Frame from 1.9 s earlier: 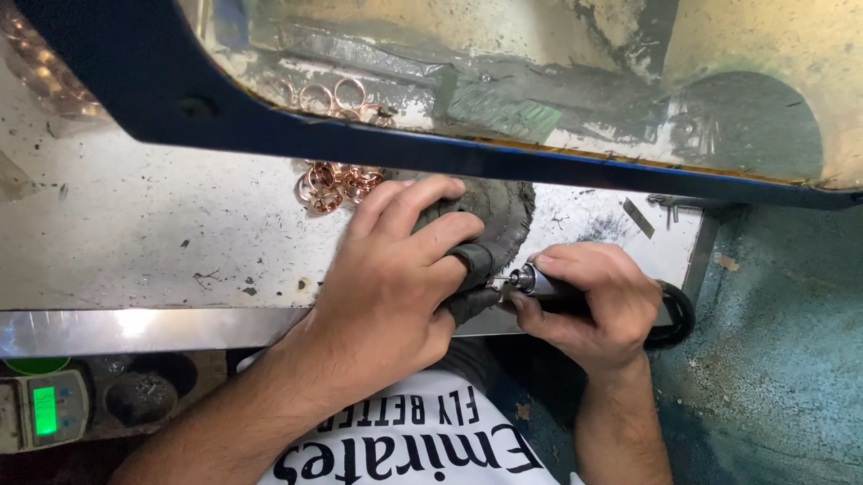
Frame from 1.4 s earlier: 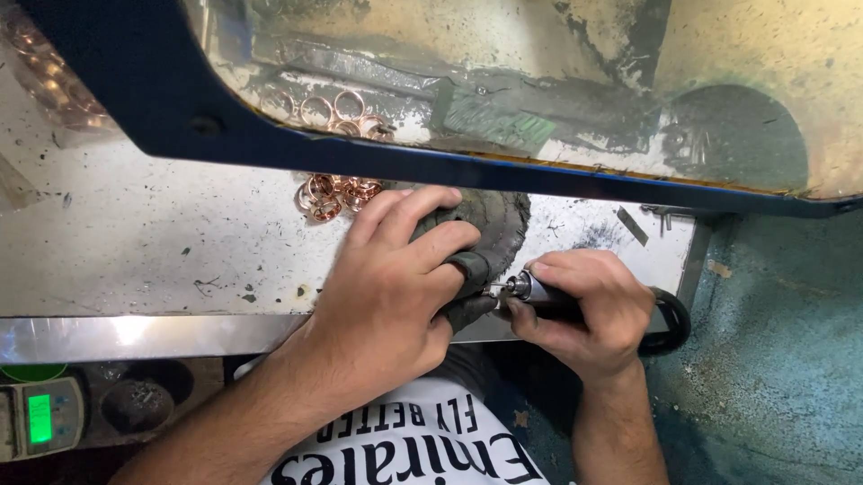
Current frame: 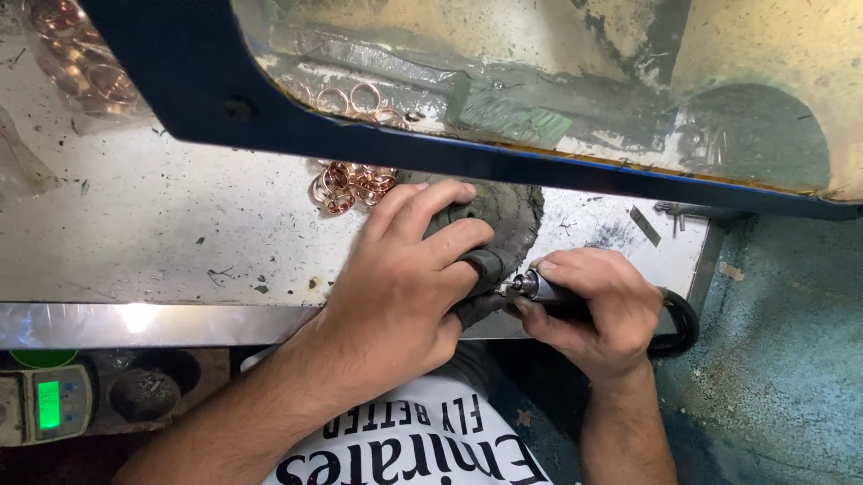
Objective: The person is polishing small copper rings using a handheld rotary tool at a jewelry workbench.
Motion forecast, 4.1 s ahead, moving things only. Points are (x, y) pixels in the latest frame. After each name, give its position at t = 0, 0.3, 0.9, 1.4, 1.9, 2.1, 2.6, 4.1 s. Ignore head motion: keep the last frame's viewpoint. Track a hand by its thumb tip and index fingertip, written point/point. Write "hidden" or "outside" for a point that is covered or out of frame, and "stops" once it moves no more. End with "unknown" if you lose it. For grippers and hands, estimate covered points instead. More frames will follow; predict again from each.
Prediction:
handheld rotary tool: (543, 287) (542, 287) (542, 286) (542, 287) (545, 291) (545, 289) (543, 287) (646, 276)
right hand: (521, 297)/(546, 268) (519, 298)/(545, 269) (519, 299)/(546, 269) (518, 298)/(547, 268) (521, 302)/(547, 272) (521, 298)/(547, 271) (518, 298)/(547, 270) (603, 270)/(645, 260)

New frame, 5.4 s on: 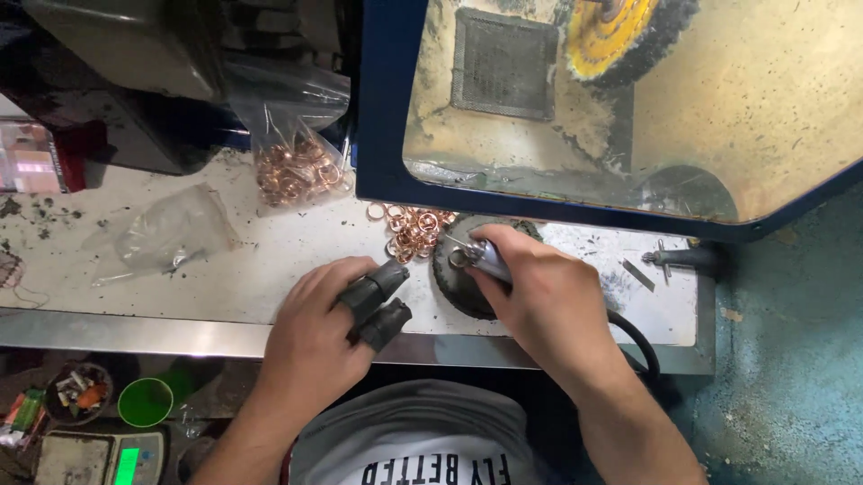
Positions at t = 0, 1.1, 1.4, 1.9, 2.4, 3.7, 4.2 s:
handheld rotary tool: (494, 261) (631, 183) (638, 184) stops
dark grey buffing wheel: (480, 267) (480, 267) (480, 267) (622, 277) (572, 188) (530, 105) (755, 250)
black finger guards: (378, 304) (373, 319) (363, 315) (360, 313) (353, 311) (345, 308) (314, 326)
left hand: (396, 316)/(381, 277) (396, 325)/(383, 286) (390, 319)/(375, 283) (388, 316)/(373, 280) (382, 313)/(361, 271) (380, 308)/(363, 272) (340, 318)/(325, 283)
right hand: (473, 272)/(474, 236) (610, 186)/(630, 162) (541, 305)/(554, 269) (635, 324)/(636, 317) (578, 247)/(581, 190) (564, 112)/(584, 104) (785, 268)/(771, 259)

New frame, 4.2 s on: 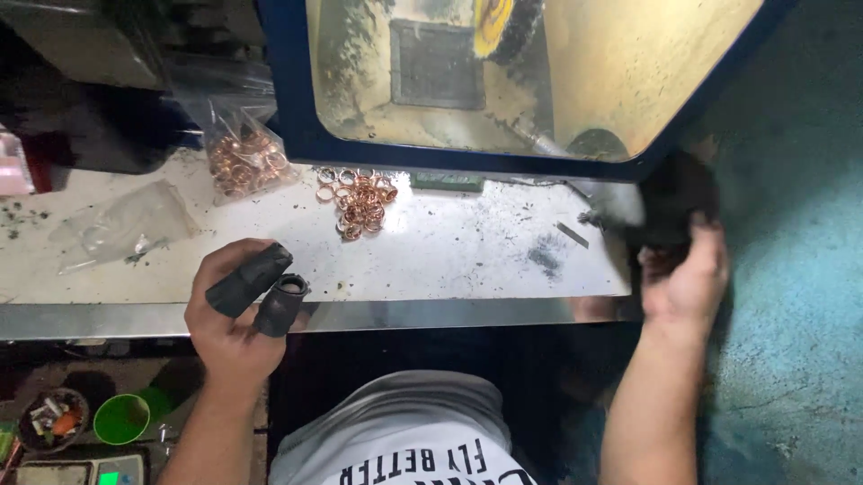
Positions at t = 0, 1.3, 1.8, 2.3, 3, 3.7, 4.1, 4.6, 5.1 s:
pile of loose copper rings: (359, 199) (365, 223) (365, 226) (390, 241) (455, 239) (451, 249) (458, 230) stops
single copper ring: (291, 284) (294, 275) (303, 287) (304, 277) (310, 289) hidden hidden hidden hidden
black finger guards: (262, 291) (232, 297) (238, 301) (229, 277) (246, 266) (317, 274) (427, 263) (412, 287) (310, 290)
left hand: (286, 282)/(271, 253) (294, 275)/(279, 253) (301, 283)/(288, 259) (308, 280)/(285, 250) (309, 291)/(291, 253) (358, 292)/(330, 281) (428, 300)/(455, 292) (437, 299)/(463, 270) (343, 315)/(341, 293)
right hand: (687, 212)/(678, 208) (351, 258)/(332, 214) (350, 244)/(338, 201) (369, 245)/(362, 221) (436, 274)/(435, 214) (430, 269)/(422, 239) (427, 311)/(408, 276) (405, 301)/(387, 295) (407, 323)/(385, 283)

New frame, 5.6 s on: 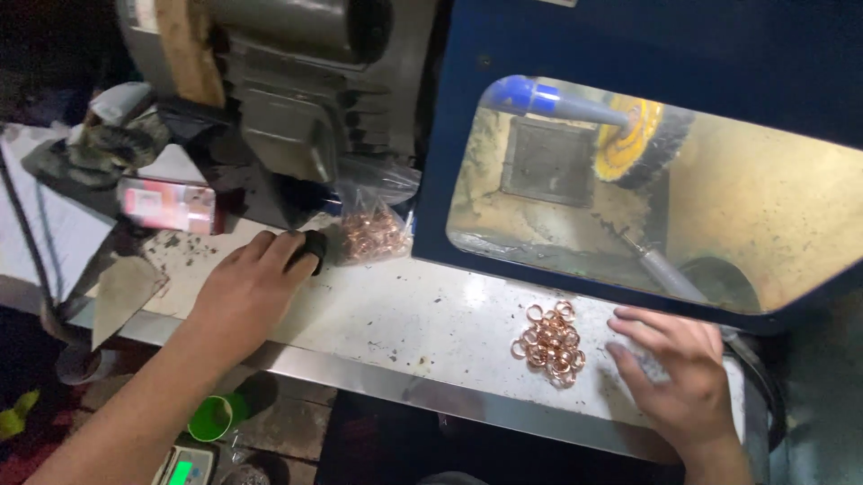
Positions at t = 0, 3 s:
black finger guards: (310, 251) (337, 255)
left hand: (276, 276)/(305, 259) (467, 465)/(458, 445)
right hand: (608, 347)/(612, 327) (605, 216)/(622, 202)

